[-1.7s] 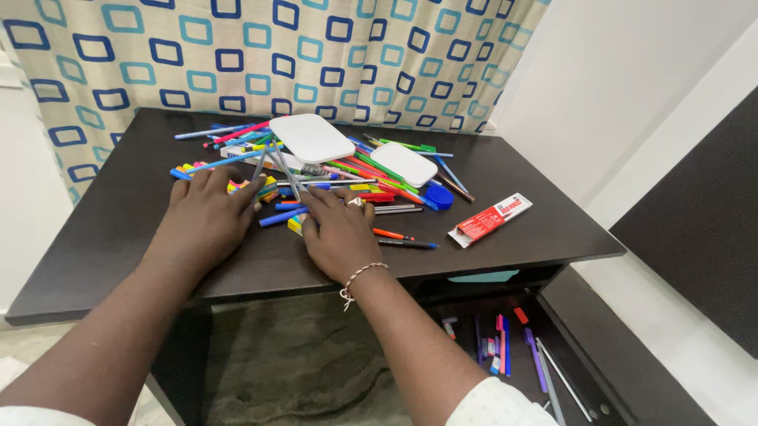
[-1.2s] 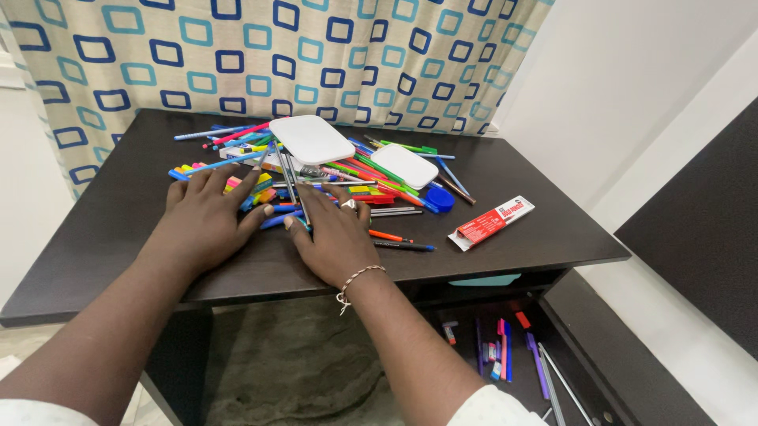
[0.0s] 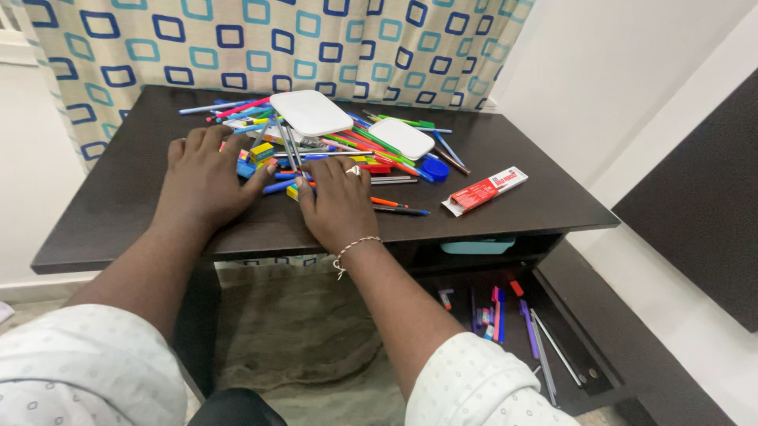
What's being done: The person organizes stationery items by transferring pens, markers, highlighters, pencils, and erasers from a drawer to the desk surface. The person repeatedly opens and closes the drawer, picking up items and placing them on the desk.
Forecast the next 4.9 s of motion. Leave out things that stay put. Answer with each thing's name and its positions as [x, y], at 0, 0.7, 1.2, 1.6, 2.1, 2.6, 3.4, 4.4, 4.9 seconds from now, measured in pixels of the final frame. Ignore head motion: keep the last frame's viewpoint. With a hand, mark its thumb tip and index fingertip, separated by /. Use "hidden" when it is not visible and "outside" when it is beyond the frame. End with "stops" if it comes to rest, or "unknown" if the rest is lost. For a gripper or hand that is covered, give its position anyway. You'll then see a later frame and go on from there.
left hand: [273, 170]/[245, 139] [274, 178]/[254, 150] [438, 259]/[434, 229] [481, 349]/[483, 327] [460, 399]/[468, 347] [469, 377]/[469, 368] [465, 401]/[460, 390] [477, 396]/[463, 387] [477, 394]/[462, 385]
right hand: [298, 183]/[306, 172] [324, 246]/[330, 202] [446, 299]/[456, 257] [485, 371]/[497, 336] [478, 421]/[485, 372] [485, 421]/[486, 408] [479, 417]/[478, 409] [478, 422]/[487, 419] [478, 422]/[486, 420]

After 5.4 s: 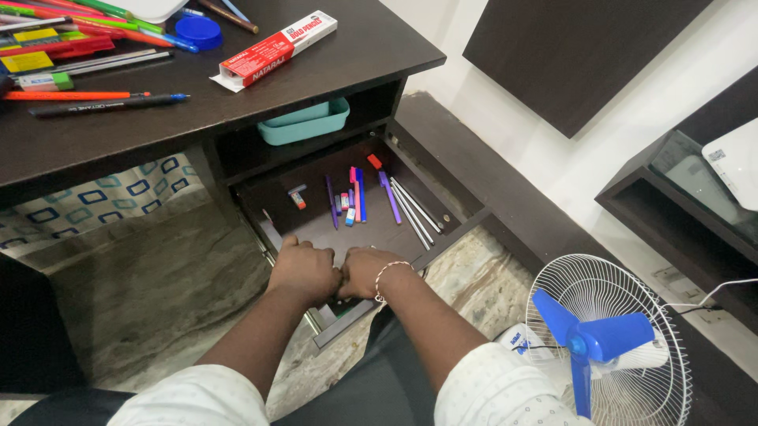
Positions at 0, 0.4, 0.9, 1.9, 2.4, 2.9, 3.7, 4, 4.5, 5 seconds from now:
silver striped pencil: hidden hidden hidden [356, 225] [270, 183] [89, 91] outside outside outside outside
green and blue eraser: hidden hidden hidden [421, 199] [316, 175] [154, 121] hidden hidden hidden hidden
left hand: [336, 277]/[323, 274] [337, 277]/[325, 270] [336, 275]/[324, 272] [271, 196]/[304, 207] [195, 135]/[219, 145] outside outside outside outside outside
right hand: [340, 297]/[349, 285] [345, 301]/[355, 292] [348, 295]/[355, 294] [429, 183]/[416, 201] [333, 148]/[305, 186] [138, 90]/[163, 140] outside/[9, 48] outside outside outside

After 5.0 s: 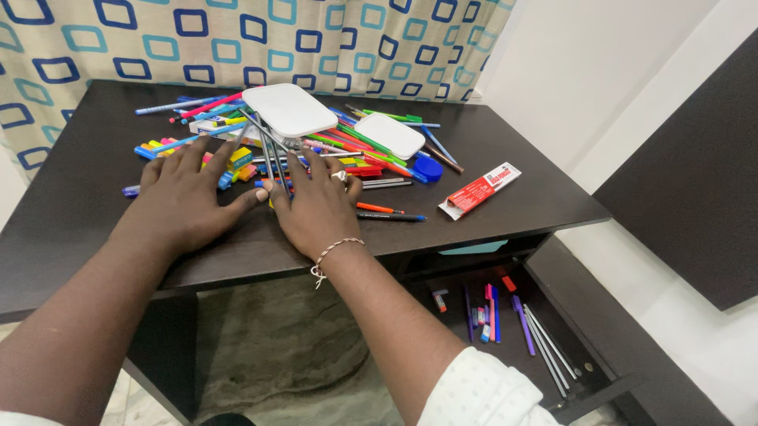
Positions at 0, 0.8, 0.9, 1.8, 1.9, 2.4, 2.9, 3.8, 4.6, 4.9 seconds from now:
light purple pen: [523, 325] [523, 325] [523, 325] [523, 325] [523, 325] [523, 325] [523, 325] [523, 325] [523, 325] [499, 321]
bunch of silver pencils: [547, 347] [547, 347] [547, 347] [547, 347] [547, 347] [547, 347] [547, 347] [547, 347] [531, 346] [510, 351]
pink and white eraser: hidden [210, 178] hidden hidden hidden hidden [215, 198] stops
left hand: [263, 195]/[234, 138] [243, 175]/[180, 123] [252, 175]/[194, 120] [225, 163]/[181, 128] [227, 167]/[183, 130] [224, 179]/[184, 143] [320, 220]/[277, 179] [469, 365]/[467, 326] [476, 353]/[458, 296] [479, 349]/[464, 298]
right hand: [269, 183]/[292, 157] [274, 178]/[293, 172] [274, 178]/[293, 174] [267, 223]/[284, 176] [266, 235]/[281, 180] [306, 297]/[316, 230] [341, 312]/[350, 244] [498, 380]/[508, 355] [519, 360]/[539, 329] [506, 363]/[505, 325]

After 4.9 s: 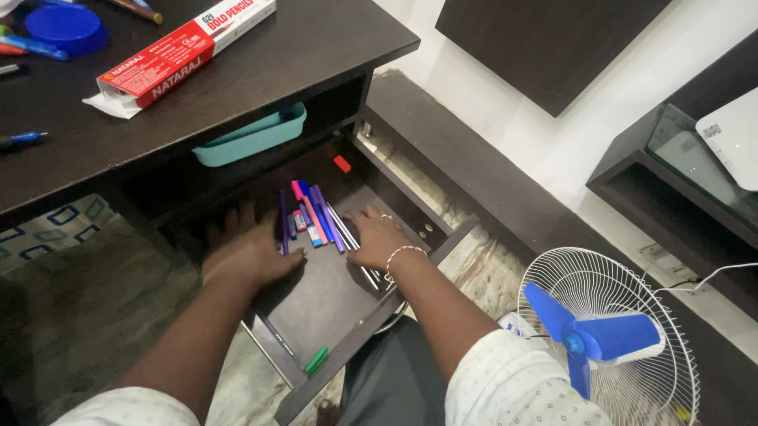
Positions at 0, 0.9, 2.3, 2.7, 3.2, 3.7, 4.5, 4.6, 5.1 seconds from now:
light purple pen: [328, 218] [340, 243] [298, 260] stops
small red sharpener: [342, 163] [348, 167] [276, 250] [271, 263] [245, 246] outside outside outside outside
bunch of silver pencils: [353, 245] [348, 239] [335, 234] [337, 219] [301, 224] [110, 214] outside outside outside
dark striped pencil: hidden hidden [324, 244] [350, 273] stops
pink pen: [309, 212] [309, 212] [298, 268] [294, 270] [294, 270] [294, 270] hidden hidden hidden
blue pen: [317, 211] [317, 211] [300, 263] [292, 264] [292, 264] [292, 264] hidden hidden hidden
dark purple pen: [284, 221] hidden hidden [255, 294] [255, 294] [255, 294] hidden hidden hidden
blue and white eraser: [315, 235] hidden [289, 273] [284, 275] [284, 275] hidden hidden hidden hidden
left hand: [302, 263]/[275, 207] [354, 206]/[355, 173] [279, 264]/[285, 238] [271, 275]/[278, 254] [243, 280]/[251, 251] outside outside outside unknown
right hand: [352, 260]/[345, 217] [352, 258]/[342, 220] [344, 250]/[345, 234] [351, 227]/[342, 215] [302, 237]/[300, 217] [101, 246]/[104, 211] outside outside outside

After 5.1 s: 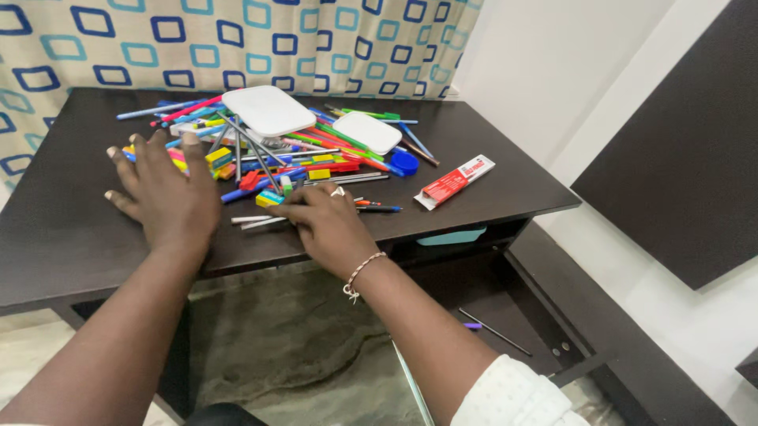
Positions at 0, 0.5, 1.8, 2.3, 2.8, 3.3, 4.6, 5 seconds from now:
bunch of silver pencils: [265, 220] [285, 210] stops
left hand: [192, 140]/[157, 135] [232, 147]/[182, 135] [279, 187]/[227, 139] [278, 185]/[227, 140] [277, 182]/[225, 138] [277, 187]/[226, 139] [415, 296]/[409, 239] [453, 368]/[465, 321]
right hand: [303, 223]/[269, 209] [276, 180]/[261, 159] [277, 165]/[281, 162] [276, 165]/[282, 163] [275, 167]/[281, 166] [276, 194]/[280, 166] [427, 321]/[426, 281] [473, 374]/[475, 334]

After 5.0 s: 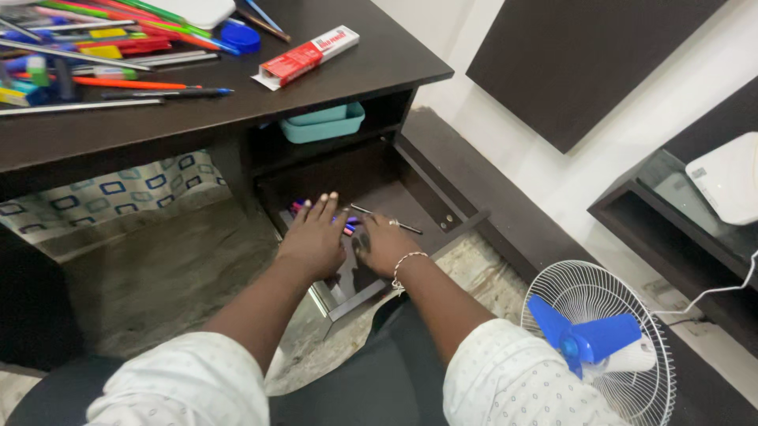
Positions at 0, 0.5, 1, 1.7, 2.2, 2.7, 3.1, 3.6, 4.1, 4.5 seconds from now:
light purple pen: [352, 220] [352, 220] [354, 214] [356, 229] [357, 219] [362, 214] [358, 196] [158, 64] outside outside
green pen cap: hidden [359, 303] hidden hidden hidden [371, 242] [377, 237] [374, 232] [326, 196] [117, 115]
blue and white eraser: hidden [345, 234] [348, 236] [363, 241] [363, 241] [361, 242] [358, 243] [356, 240] hidden hidden
left hand: [338, 253]/[345, 206] [346, 270]/[348, 238] [348, 256]/[344, 239] [345, 258]/[349, 254] [353, 254]/[351, 245] [343, 248]/[352, 219] [310, 221]/[338, 187] [122, 97]/[136, 40] outside outside
right hand: [361, 255]/[361, 219] [365, 288]/[365, 251] [365, 302]/[359, 298] [366, 304]/[361, 300] [357, 269]/[361, 266] [361, 245]/[357, 227] [365, 235]/[361, 217] [364, 231]/[363, 219] [332, 199]/[327, 185] [125, 131]/[117, 113]

